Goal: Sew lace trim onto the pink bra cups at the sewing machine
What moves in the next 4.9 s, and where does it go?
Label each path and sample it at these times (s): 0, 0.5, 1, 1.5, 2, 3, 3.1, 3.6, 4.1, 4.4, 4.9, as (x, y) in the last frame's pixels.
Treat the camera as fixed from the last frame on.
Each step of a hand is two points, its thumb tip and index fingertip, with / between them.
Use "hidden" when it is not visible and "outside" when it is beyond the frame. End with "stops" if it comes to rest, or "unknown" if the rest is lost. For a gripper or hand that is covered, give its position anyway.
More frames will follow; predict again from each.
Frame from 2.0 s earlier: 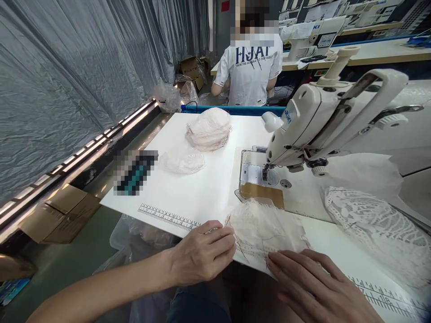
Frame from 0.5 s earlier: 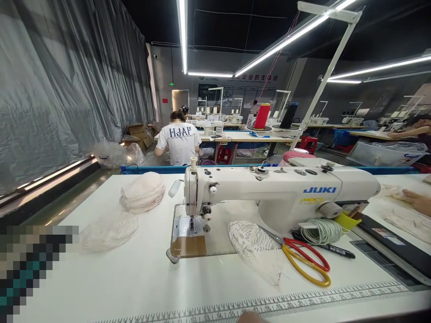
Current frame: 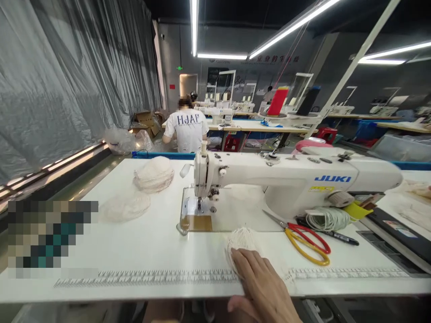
pale patterned lace piece: (248, 248) outside hidden hidden hidden hidden hidden hidden hidden hidden hidden
right hand: (223, 296)/(230, 253) outside outside outside outside outside outside outside outside outside outside

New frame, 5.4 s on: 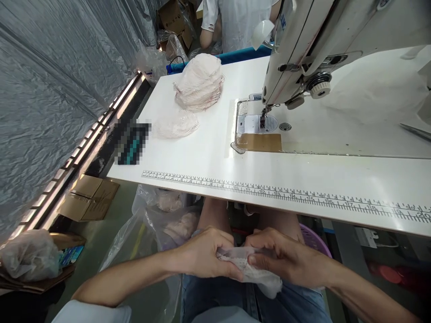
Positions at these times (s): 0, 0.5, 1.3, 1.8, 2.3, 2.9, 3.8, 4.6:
sheer pink bra cup piece: (248, 268) (243, 263) (243, 263) (242, 264) (241, 261) (245, 265) (243, 260) (238, 259)
left hand: (250, 285)/(222, 269) (249, 285)/(225, 267) (248, 290)/(229, 270) (237, 269)/(234, 266) (231, 259)/(233, 256) (234, 267)/(236, 260) (228, 261)/(238, 251) (231, 267)/(237, 254)
right hand: (246, 263)/(259, 275) (243, 270)/(264, 269) (250, 274)/(262, 272) (250, 274)/(262, 277) (253, 267)/(261, 277) (257, 270)/(268, 282) (250, 270)/(260, 273) (242, 266)/(253, 270)

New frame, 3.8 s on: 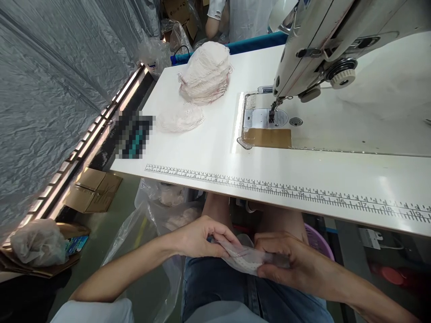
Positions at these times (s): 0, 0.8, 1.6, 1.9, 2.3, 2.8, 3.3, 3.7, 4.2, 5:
sheer pink bra cup piece: (248, 257) (242, 256) (239, 248) (233, 249) (233, 249) (227, 223) (248, 244) (251, 259) (255, 258) (267, 260)
left hand: (232, 258)/(243, 249) (236, 264)/(241, 251) (233, 255)/(233, 249) (232, 256)/(234, 249) (231, 254)/(233, 250) (235, 225)/(224, 221) (242, 255)/(242, 230) (247, 250)/(243, 260) (257, 264)/(250, 262) (251, 267)/(253, 261)
right hand: (254, 268)/(264, 271) (246, 264)/(257, 268) (246, 243)/(255, 253) (236, 246)/(241, 254) (234, 241)/(240, 254) (227, 234)/(226, 222) (251, 239)/(251, 241) (253, 249)/(254, 256) (260, 256)/(257, 260) (273, 249)/(273, 249)

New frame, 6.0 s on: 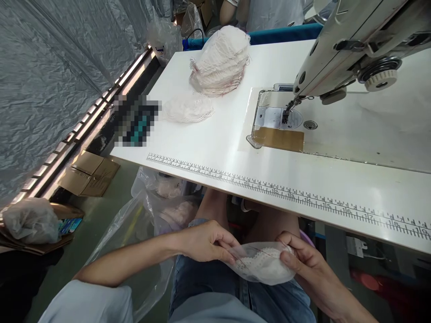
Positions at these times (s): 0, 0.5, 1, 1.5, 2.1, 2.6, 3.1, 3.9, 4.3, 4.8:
sheer pink bra cup piece: (264, 263) (260, 262) (251, 271) (251, 267) (247, 266) (252, 258) (248, 259) (249, 265) stops
left hand: (237, 265)/(248, 258) (254, 267)/(249, 259) (246, 278)/(248, 273) (241, 279)/(247, 267) (230, 267)/(247, 259) (251, 266)/(247, 262) (246, 273)/(247, 264) (249, 268)/(243, 266) (247, 263)/(243, 267) (249, 269)/(244, 267)
right hand: (280, 250)/(276, 254) (271, 253)/(268, 257) (256, 268)/(256, 271) (255, 262)/(256, 270) (256, 251)/(260, 259) (250, 254)/(252, 261) (248, 261)/(251, 268) (251, 260)/(259, 272) (247, 263)/(258, 274) (258, 262)/(256, 257)

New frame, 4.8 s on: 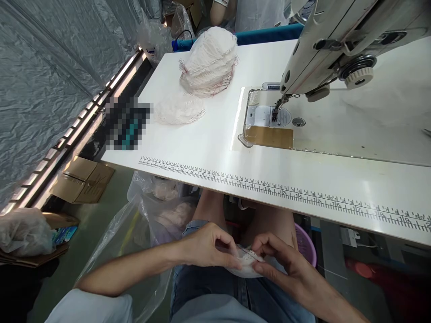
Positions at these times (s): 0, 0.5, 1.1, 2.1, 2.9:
right hand: (254, 260)/(252, 256) (252, 268)/(251, 257) (246, 253)/(255, 264) (243, 262)/(244, 259) (246, 253)/(250, 262)

